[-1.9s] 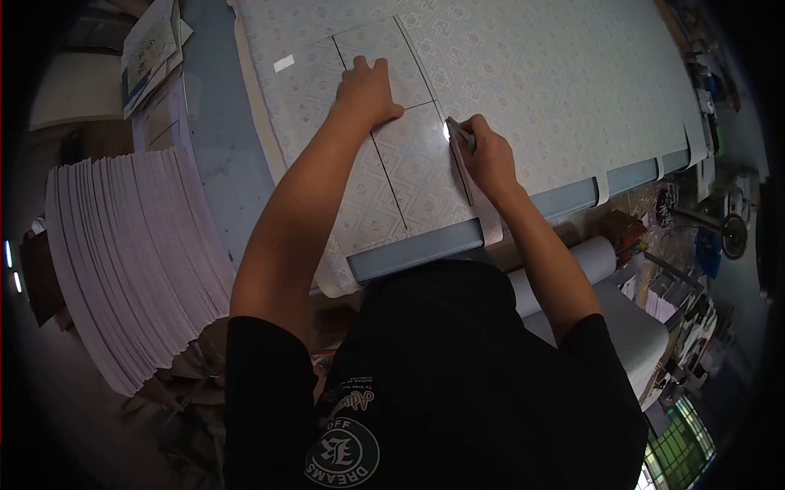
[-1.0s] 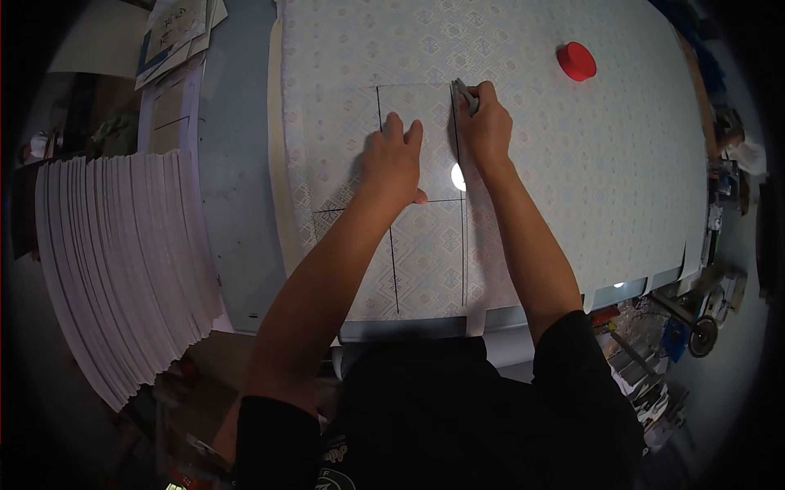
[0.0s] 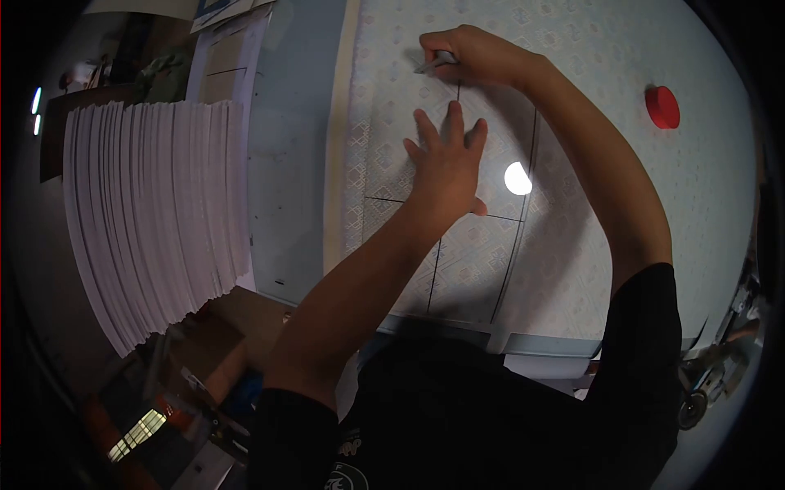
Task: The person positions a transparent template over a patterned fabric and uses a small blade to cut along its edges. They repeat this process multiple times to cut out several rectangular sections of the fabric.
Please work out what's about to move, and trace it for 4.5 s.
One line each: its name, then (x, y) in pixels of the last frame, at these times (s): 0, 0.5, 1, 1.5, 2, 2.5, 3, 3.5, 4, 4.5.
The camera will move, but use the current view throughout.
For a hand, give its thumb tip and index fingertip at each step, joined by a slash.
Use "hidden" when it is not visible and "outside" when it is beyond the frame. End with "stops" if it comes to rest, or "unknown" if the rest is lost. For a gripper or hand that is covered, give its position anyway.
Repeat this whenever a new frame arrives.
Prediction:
small metal utility knife: (437, 62) (401, 61) (498, 277) (507, 341) (506, 338) (477, 330) (367, 311) (367, 308) (363, 324) (363, 268)
left hand: (475, 207)/(479, 123) (472, 198)/(473, 138) (413, 288)/(396, 238) (390, 285)/(399, 229) (378, 282)/(401, 227) (381, 277)/(400, 226) (383, 277)/(403, 227) (384, 280)/(399, 230) (388, 262)/(415, 213) (389, 252)/(410, 217)
right hand: (435, 72)/(435, 59) (396, 75)/(398, 60) (503, 286)/(502, 278) (515, 345)/(503, 342) (515, 343)/(507, 340) (484, 334)/(480, 334) (375, 317)/(374, 315) (379, 319)/(375, 313) (364, 327)/(365, 325) (355, 268)/(360, 267)

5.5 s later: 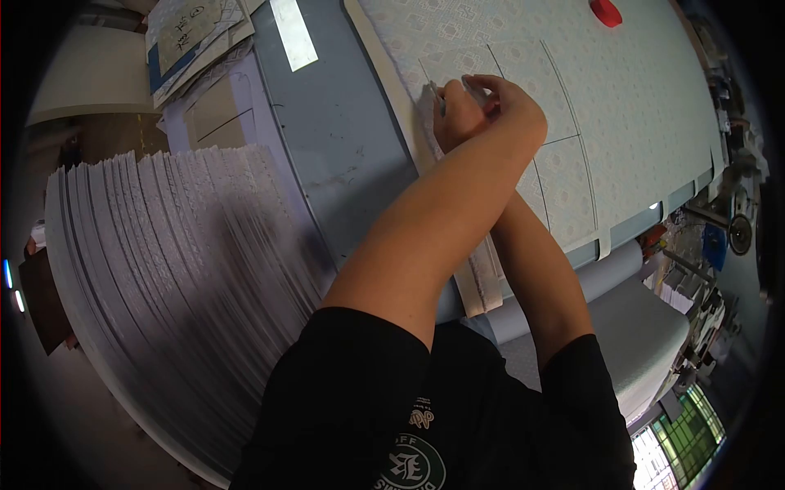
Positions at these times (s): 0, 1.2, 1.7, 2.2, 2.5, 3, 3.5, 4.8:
transparent template with black lines: (530, 149) (550, 160) (621, 203) (583, 39) outside (625, 9) stops
small metal utility knife: (438, 98) (579, 295) (643, 283) (643, 262) (653, 233) (648, 188) (646, 190) (681, 176)
rectangular patterned fabric piece: (530, 149) (530, 149) (530, 149) (530, 149) (530, 149) (530, 149) (530, 149) (566, 177)
left hand: (486, 145)/(489, 121) (483, 151)/(478, 116) (542, 247)/(515, 216) (525, 109)/(479, 70) (481, 23)/outside (541, 108)/(522, 73) (569, 235)/(572, 204) (628, 199)/(631, 175)
right hand: (433, 103)/(442, 94) (570, 300)/(577, 291) (638, 285)/(644, 279) (638, 263)/(642, 255) (649, 238)/(654, 228) (644, 198)/(650, 185) (641, 200)/(647, 184) (675, 184)/(681, 175)

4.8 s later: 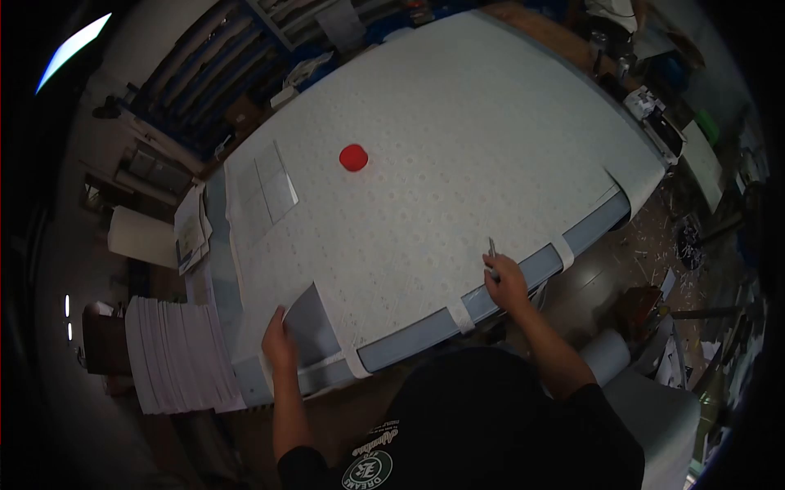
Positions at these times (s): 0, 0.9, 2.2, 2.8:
small metal utility knife: (493, 258) (494, 258) (492, 240) (490, 244)
rectangular patterned fabric piece: (292, 316) (361, 282) (386, 264) (377, 259)
left hand: (281, 321)/(279, 306) (397, 318)/(400, 298) stops
right hand: (486, 273)/(487, 259) (489, 271)/(487, 257) (503, 255)/(505, 253) (504, 260)/(501, 254)

